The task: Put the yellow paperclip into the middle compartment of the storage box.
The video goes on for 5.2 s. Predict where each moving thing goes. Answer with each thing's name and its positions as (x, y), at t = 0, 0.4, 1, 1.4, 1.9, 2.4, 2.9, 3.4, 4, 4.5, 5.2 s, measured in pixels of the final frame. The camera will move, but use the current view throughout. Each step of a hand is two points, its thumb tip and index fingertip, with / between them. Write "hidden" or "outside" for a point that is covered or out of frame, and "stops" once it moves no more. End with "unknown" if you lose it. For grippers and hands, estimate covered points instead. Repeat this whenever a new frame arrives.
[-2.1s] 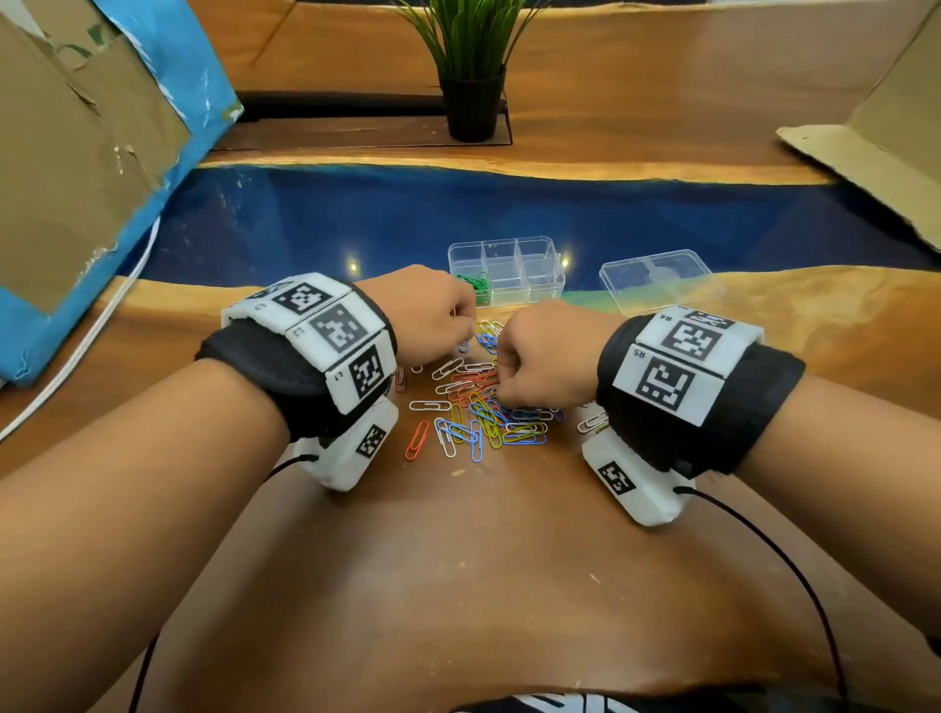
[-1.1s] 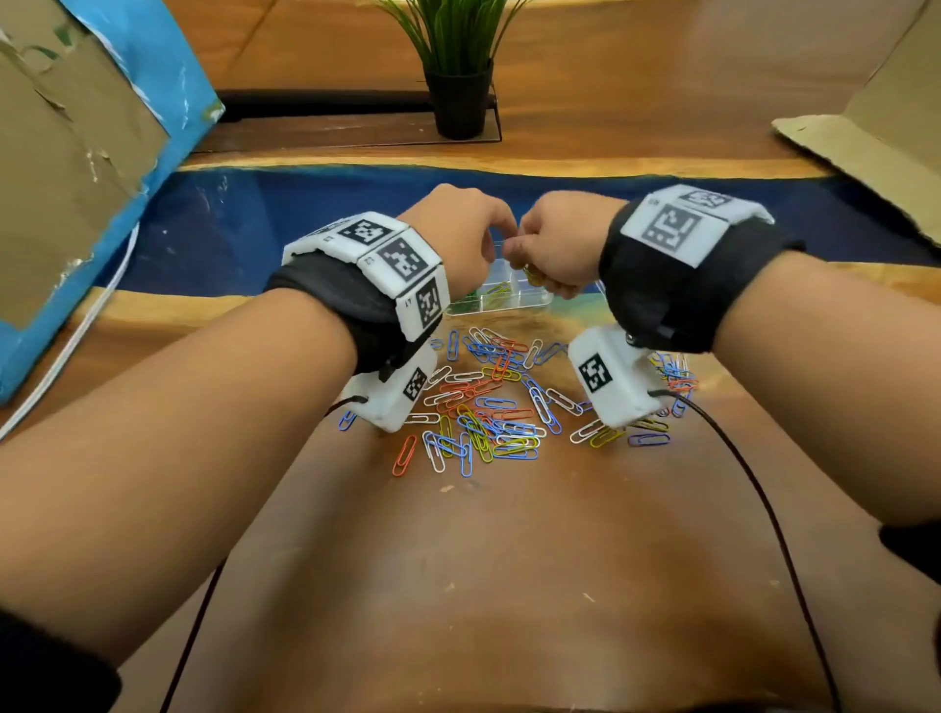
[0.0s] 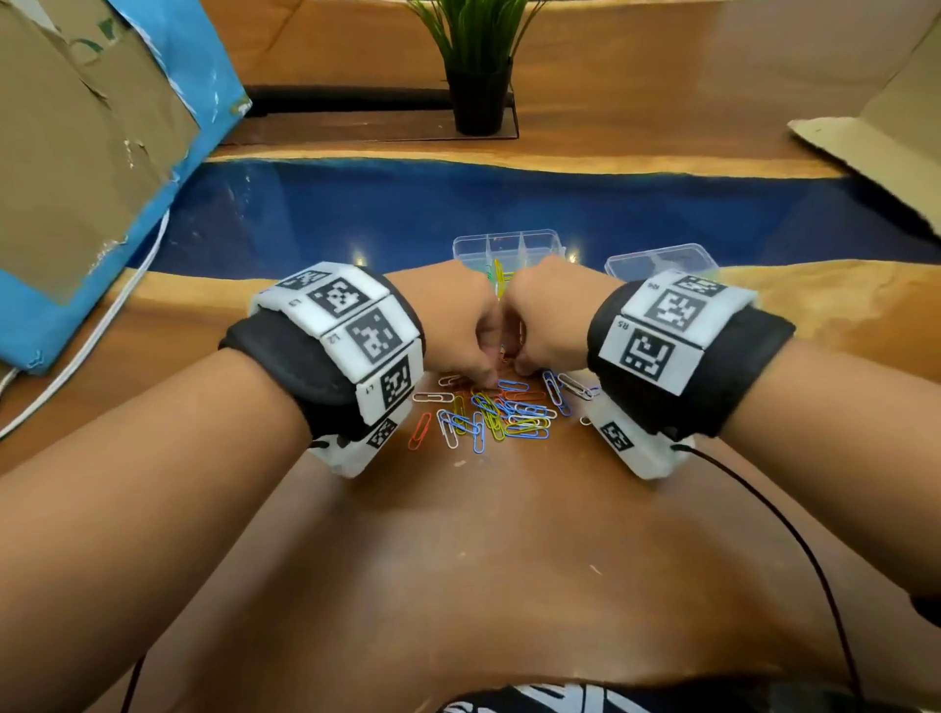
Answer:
left hand: (501, 376)/(490, 368) (496, 403)/(493, 399) (460, 363)/(472, 356) (460, 389)/(459, 375) (444, 381)/(443, 376) (431, 353)/(455, 363) (496, 411)/(490, 400) (471, 387)/(468, 382) (487, 394)/(479, 393) (447, 370)/(464, 384) (463, 420)/(464, 400)
right hand: (513, 360)/(510, 345) (519, 358)/(500, 337) (513, 367)/(505, 353) (509, 368)/(501, 346) (516, 360)/(505, 355) (496, 354)/(489, 352) (495, 384)/(535, 388) (534, 383)/(533, 391) (514, 381)/(539, 393) (483, 387)/(468, 410) (488, 388)/(504, 390)

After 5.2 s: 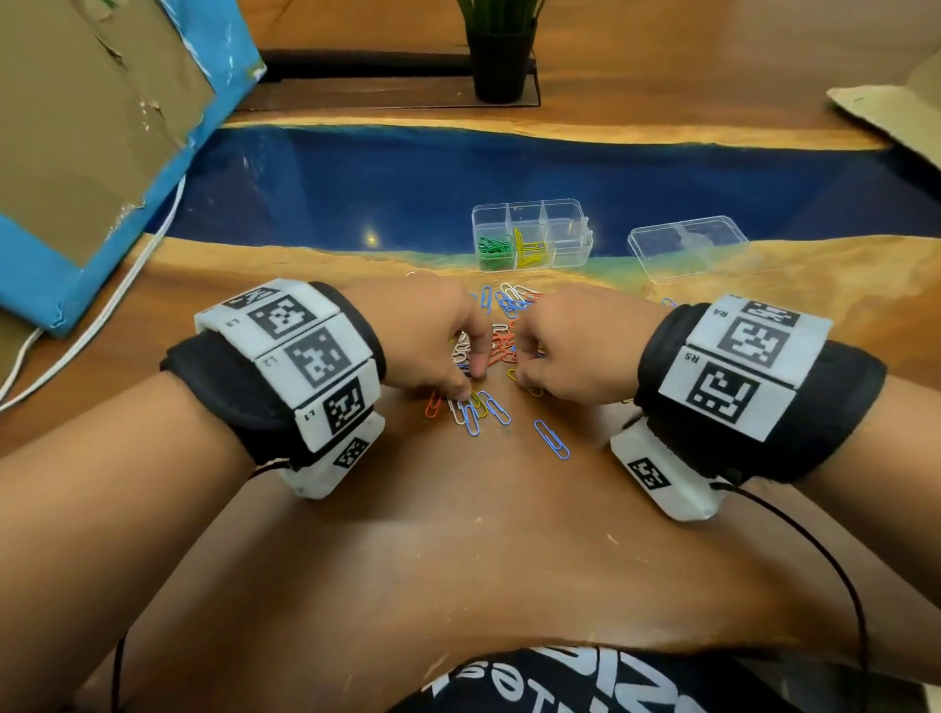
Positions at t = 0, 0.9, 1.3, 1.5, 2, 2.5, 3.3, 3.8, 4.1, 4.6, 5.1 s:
bunch of yellow paperclips: hidden hidden hidden hidden hidden hidden hidden (696, 267) (707, 285) (746, 299) (733, 341)
yellow paperclip: hidden hidden hidden hidden hidden hidden (404, 330) (415, 298) (500, 312) hidden hidden
left hand: (480, 390)/(482, 370) (525, 293)/(510, 295) (507, 219)/(502, 226) (527, 210)/(528, 216) (554, 234)/(568, 220) (514, 267)/(500, 262) (395, 345)/(395, 324) (406, 312)/(393, 301) (487, 315)/(494, 310) (640, 341)/(622, 348) (648, 376)/(641, 369)
right hand: (506, 358)/(522, 362) (543, 226)/(522, 238) (545, 205)/(514, 183) (568, 196)/(530, 180) (612, 207)/(579, 199) (638, 325)/(622, 313) (666, 286)/(638, 299) (654, 288)/(698, 306) (654, 324)/(690, 327) (720, 286)/(738, 306) (710, 316)/(695, 329)

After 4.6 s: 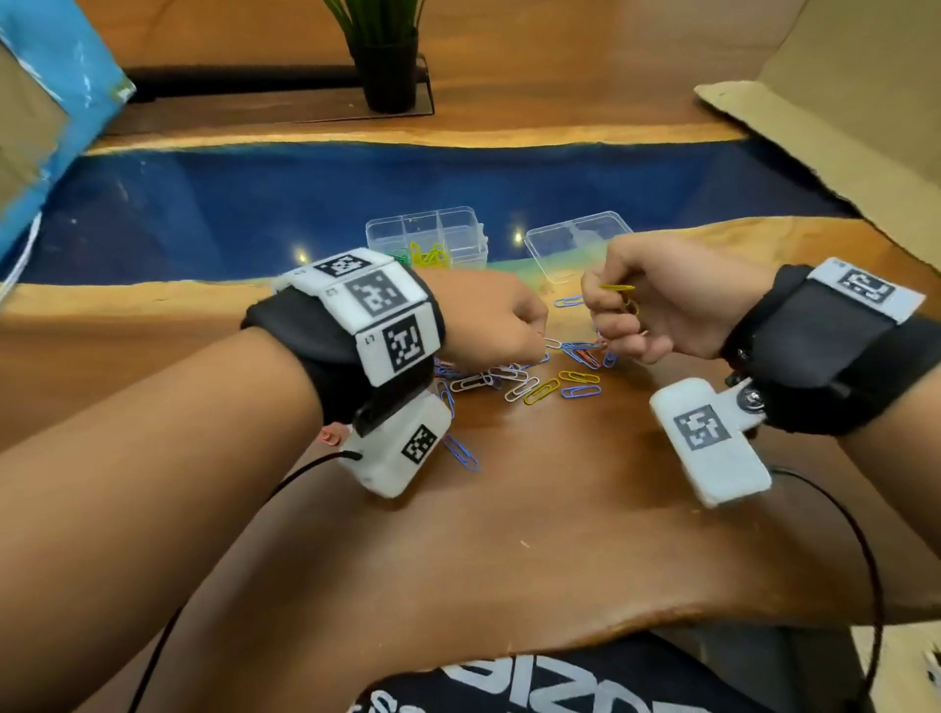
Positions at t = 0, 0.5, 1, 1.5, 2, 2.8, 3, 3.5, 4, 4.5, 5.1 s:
bunch of yellow paperclips: (622, 293) (619, 332) (593, 339) (574, 330) (510, 273) hidden hidden hidden hidden hidden hidden
left hand: (535, 342)/(517, 352) (549, 374)/(541, 369) (489, 305)/(479, 312) (425, 220)/(421, 233) (423, 210)/(448, 200) (332, 290)/(332, 275) (311, 293)/(312, 271) (317, 302)/(295, 303) (298, 314)/(291, 322) (308, 311)/(341, 298) (346, 346)/(343, 339)
right hand: (600, 281)/(615, 300) (597, 311)/(583, 325) (563, 372)/(570, 374) (545, 357)/(556, 364) (520, 276)/(492, 282) (427, 213)/(401, 222) (421, 229)/(412, 243) (406, 282)/(410, 281) (419, 301)/(434, 309) (422, 328)/(439, 319) (446, 303)/(449, 312)

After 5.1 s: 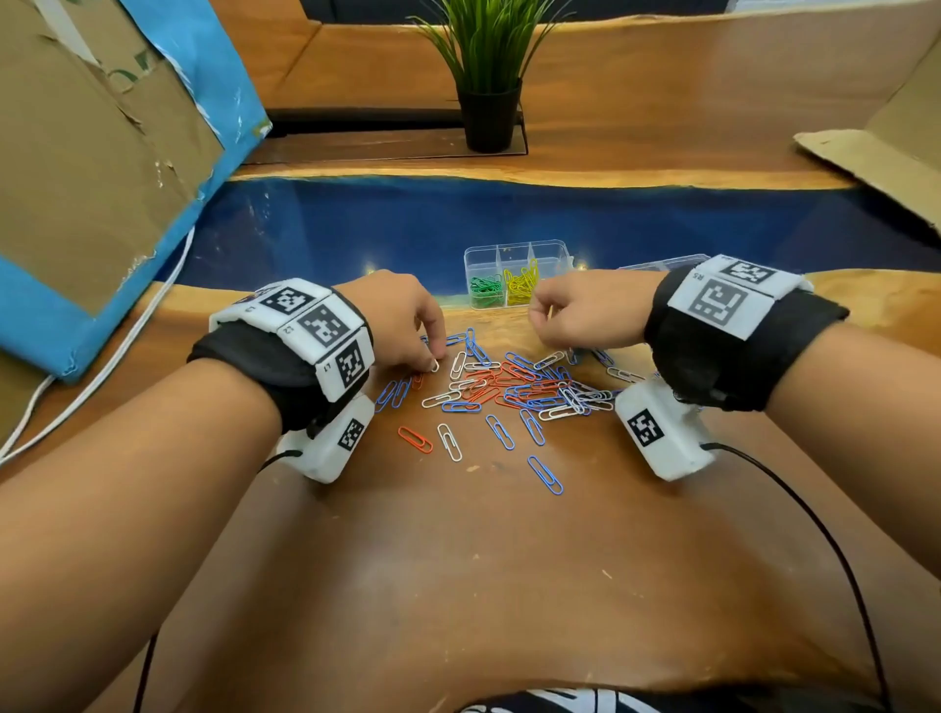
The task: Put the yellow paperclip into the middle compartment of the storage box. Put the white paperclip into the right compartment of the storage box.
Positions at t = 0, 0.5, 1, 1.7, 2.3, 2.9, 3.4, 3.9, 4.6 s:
white paperclip: (432, 360) (443, 333) hidden hidden hidden hidden hidden hidden hidden
left hand: (442, 363)/(439, 356) (448, 346)/(457, 342) (476, 343)/(438, 352) (470, 320)/(459, 332) (520, 246)/(532, 242) (559, 252)/(592, 236) (515, 257)/(545, 266) (518, 269)/(528, 266) (483, 365)/(469, 360)
right hand: (539, 331)/(542, 339) (545, 361)/(549, 366) (547, 348)/(557, 349) (588, 305)/(571, 317) (571, 242)/(542, 221) (622, 243)/(596, 229) (611, 274)/(586, 270) (595, 301)/(577, 298) (544, 361)/(571, 355)

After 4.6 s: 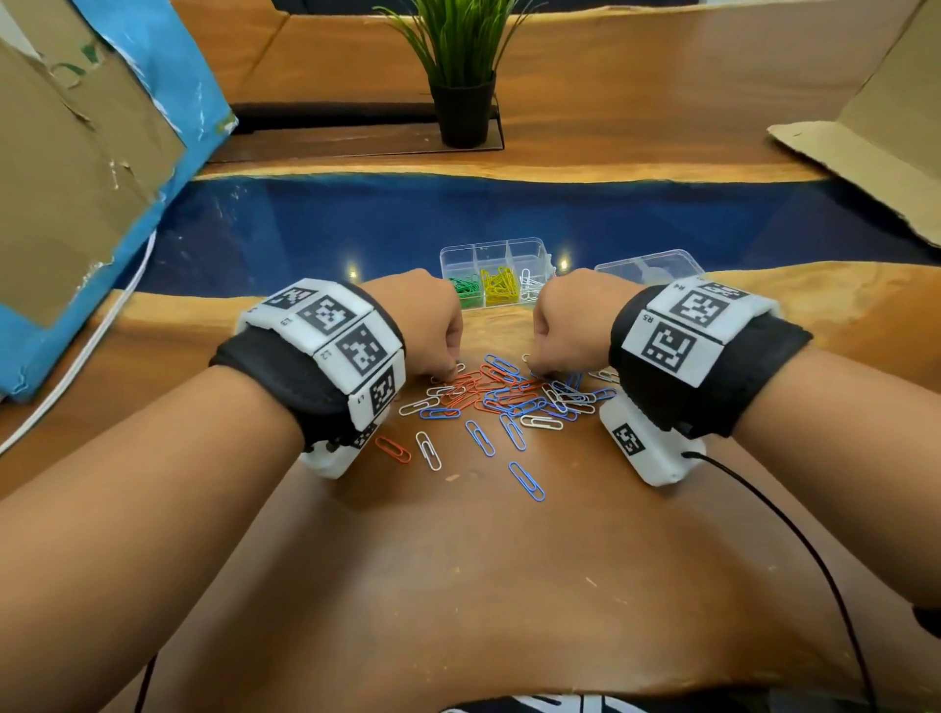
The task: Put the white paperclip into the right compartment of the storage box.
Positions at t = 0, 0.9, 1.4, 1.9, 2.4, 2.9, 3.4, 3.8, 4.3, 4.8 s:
bunch of white paperclips: hidden hidden hidden (585, 366) (592, 365) (606, 377) (567, 273) hidden hidden hidden
left hand: (461, 369)/(446, 365) (446, 365)/(456, 360) (458, 359)/(433, 371) (425, 398)/(419, 401) (408, 395)/(407, 394) (461, 331)/(437, 335) (501, 259)/(510, 271) (548, 221)/(553, 230) (503, 231)/(533, 234) (475, 354)/(478, 359)
right hand: (523, 363)/(550, 357) (580, 348)/(567, 369) (562, 398)/(565, 396) (566, 354)/(553, 368) (558, 405)/(570, 400) (555, 325)/(577, 355) (540, 260)/(538, 270) (538, 226)/(540, 242) (564, 240)/(531, 255) (561, 402)/(552, 388)

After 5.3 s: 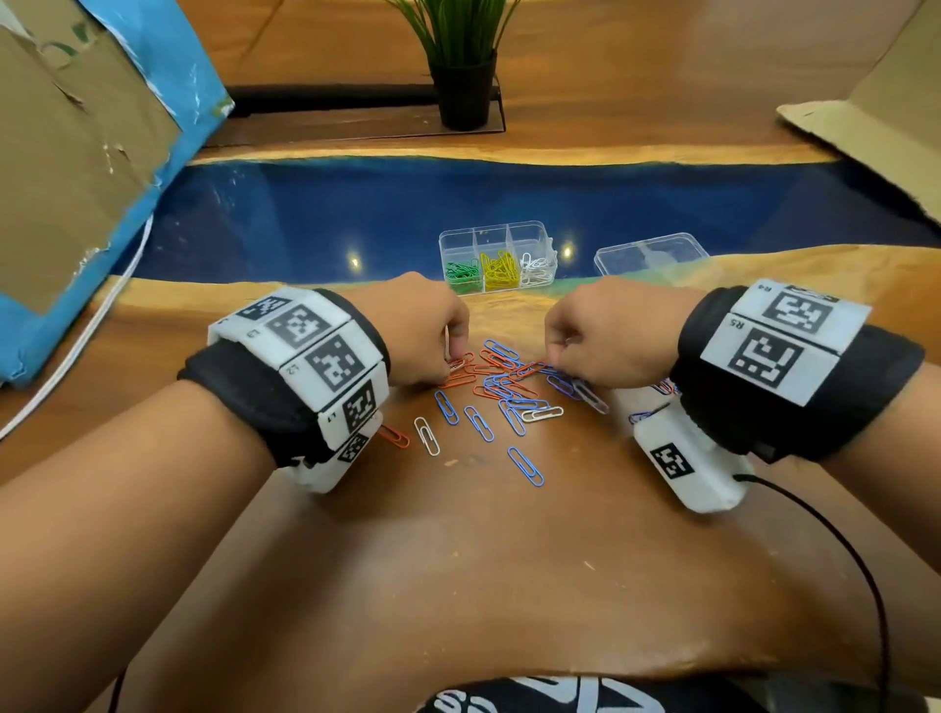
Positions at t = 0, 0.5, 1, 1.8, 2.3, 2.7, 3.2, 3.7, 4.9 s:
white paperclip: (591, 397) (646, 438) (653, 444) hidden hidden hidden hidden hidden hidden
left hand: (450, 363)/(462, 357) (471, 371)/(453, 368) (523, 370)/(530, 371) (556, 371)/(541, 370) (534, 224)/(542, 242) (535, 218)/(550, 221) (522, 221)/(546, 179) (514, 246)/(560, 233) (613, 337)/(615, 341)
right hand: (554, 343)/(555, 363) (598, 439)/(605, 413) (628, 437)/(658, 423) (600, 368)/(606, 365) (556, 234)/(530, 226) (556, 204)/(535, 186) (543, 225)/(536, 205) (578, 235)/(528, 224) (689, 341)/(701, 343)

